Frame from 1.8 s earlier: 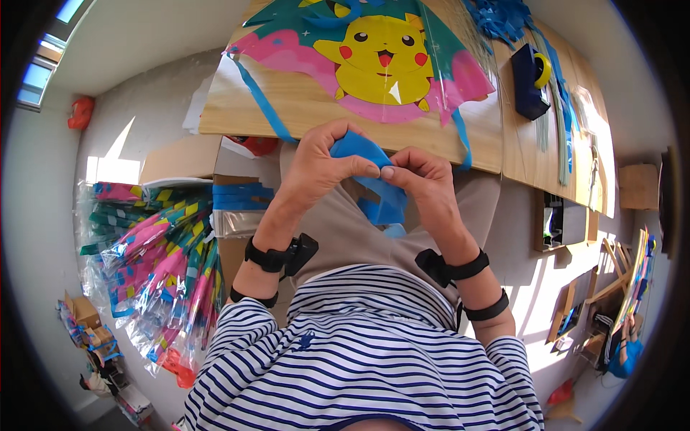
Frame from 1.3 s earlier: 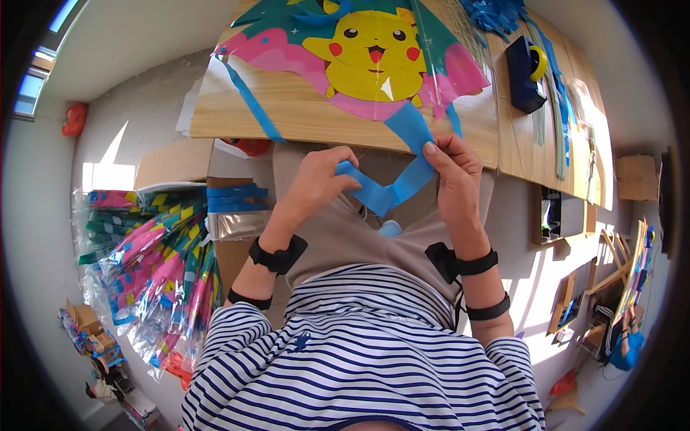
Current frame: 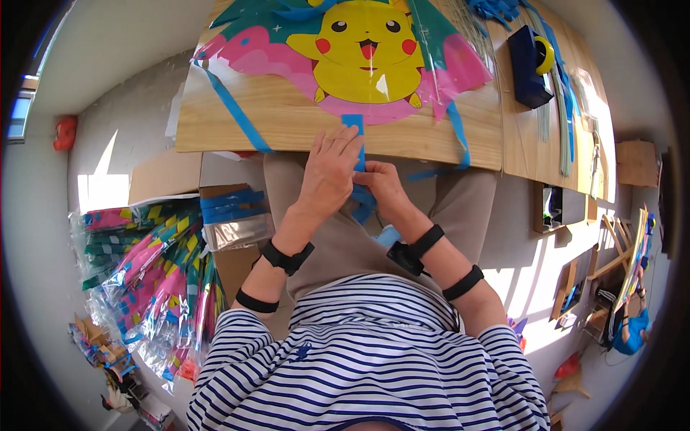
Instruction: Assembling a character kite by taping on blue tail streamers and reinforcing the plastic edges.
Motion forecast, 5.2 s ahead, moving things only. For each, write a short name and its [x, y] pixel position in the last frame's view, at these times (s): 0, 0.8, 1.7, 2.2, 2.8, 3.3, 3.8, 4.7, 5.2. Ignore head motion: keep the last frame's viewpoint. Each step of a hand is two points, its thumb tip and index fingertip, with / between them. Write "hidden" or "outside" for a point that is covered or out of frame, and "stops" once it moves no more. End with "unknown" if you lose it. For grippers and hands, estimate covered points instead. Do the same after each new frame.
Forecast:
blue tail streamer: [360, 164] [362, 166] [368, 185] [367, 187] [366, 190] [366, 191] [366, 190] [369, 188] [365, 170]
right hand: [350, 173]/[346, 172] [352, 177]/[347, 173] [375, 152]/[376, 116] [374, 150]/[374, 115] [373, 150]/[367, 116] [373, 152]/[366, 117] [373, 151]/[366, 117] [391, 139]/[397, 105] [553, 86]/[550, 89]

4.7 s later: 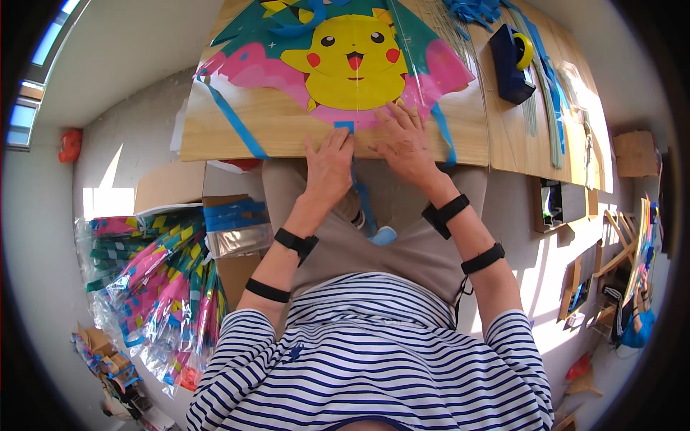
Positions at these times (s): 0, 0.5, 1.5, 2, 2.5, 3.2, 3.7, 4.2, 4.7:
blue tail streamer: [361, 191] [356, 174] [356, 173] [357, 173] [357, 172] [357, 172] [357, 172] [358, 173] [349, 136]
piece of clear tape: hidden hidden hidden [519, 100] [518, 102] [514, 112] [519, 99] [508, 89] [354, 107]
right hand: [379, 142]/[382, 110] [535, 80]/[534, 83] [524, 90]/[522, 89] [532, 105]/[522, 102] [525, 102]/[521, 105] [520, 119]/[514, 116] [522, 97]/[520, 100] [509, 96]/[509, 98] [361, 107]/[362, 103]

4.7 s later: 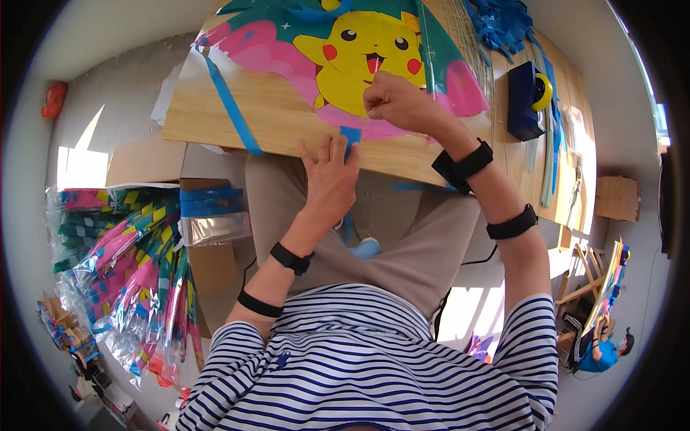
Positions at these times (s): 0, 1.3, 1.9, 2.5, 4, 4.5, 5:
blue tail streamer: [351, 142] [352, 137] [351, 137] [351, 137] [355, 182] stops
piece of clear tape: [365, 114] [349, 126] [348, 127] [351, 120] hidden hidden hidden
piece of clear tape: hidden hidden hidden hidden hidden [530, 124] [519, 143]
right hand: [374, 116]/[375, 112] [353, 117]/[351, 120] [354, 114]/[356, 112] [352, 107]/[363, 99] [545, 123]/[543, 127] [538, 125]/[534, 126] [531, 146]/[519, 147]

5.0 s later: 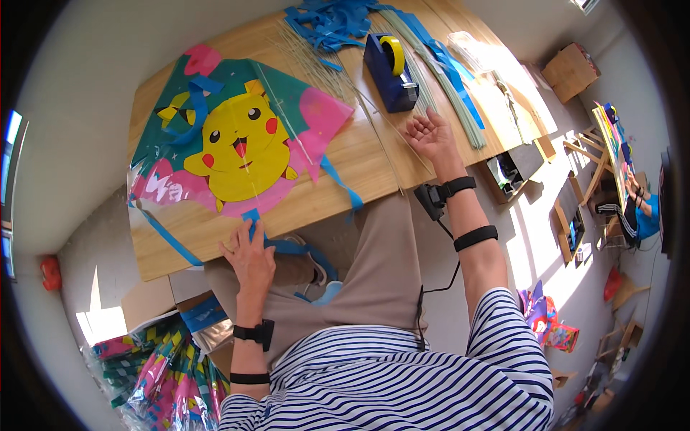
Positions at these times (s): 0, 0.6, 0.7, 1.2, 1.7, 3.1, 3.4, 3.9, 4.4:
blue tail streamer: [286, 247] [285, 247] [284, 247] [287, 249] [260, 216] stops
piece of clear tape: [414, 111] [410, 97] [410, 96] [414, 111] [265, 184] [256, 206] stops
left hand: [270, 251]/[259, 224] [269, 252]/[258, 224] [270, 252]/[259, 225] [276, 247]/[262, 221] [280, 247]/[265, 223] stops
right hand: [426, 105]/[418, 114] [410, 97]/[409, 98] [410, 97]/[410, 98] [413, 111]/[415, 112] [267, 183]/[267, 178] [257, 197]/[258, 199] stops

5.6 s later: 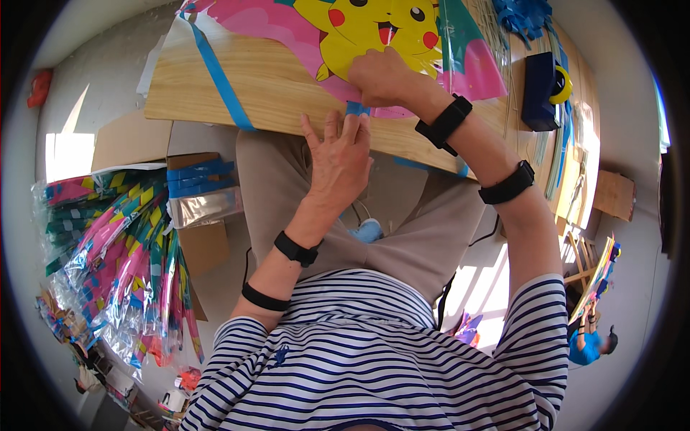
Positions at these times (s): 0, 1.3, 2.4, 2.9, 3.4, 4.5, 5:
blue tail streamer: outside outside outside outside [422, 144] [459, 250] [501, 259]
left hand: [365, 160]/[365, 116] [364, 157]/[369, 116] [325, 6]/outside [352, 20]/[357, 9] [398, 143]/[387, 130] [434, 217]/[418, 201] [395, 205]/[383, 196]
right hand: [369, 92]/[369, 84] [366, 104]/[377, 100] [477, 183]/[474, 194] [462, 179]/[466, 183] [418, 156]/[416, 142] [436, 220]/[435, 207] [564, 239]/[557, 227]

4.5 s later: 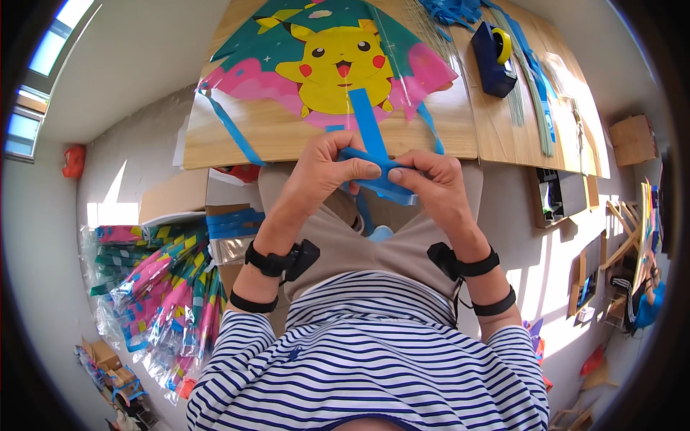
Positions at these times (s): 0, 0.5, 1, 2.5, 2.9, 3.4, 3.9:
blue tail streamer: [377, 167] [436, 171] [478, 199] [371, 164] [372, 166] [364, 135] [363, 133]
left hand: [379, 170]/[365, 164] [371, 188]/[359, 184] [366, 200]/[368, 186] [368, 164]/[366, 139] stops
right hand: [391, 177]/[389, 170] [517, 142]/[505, 137] unknown

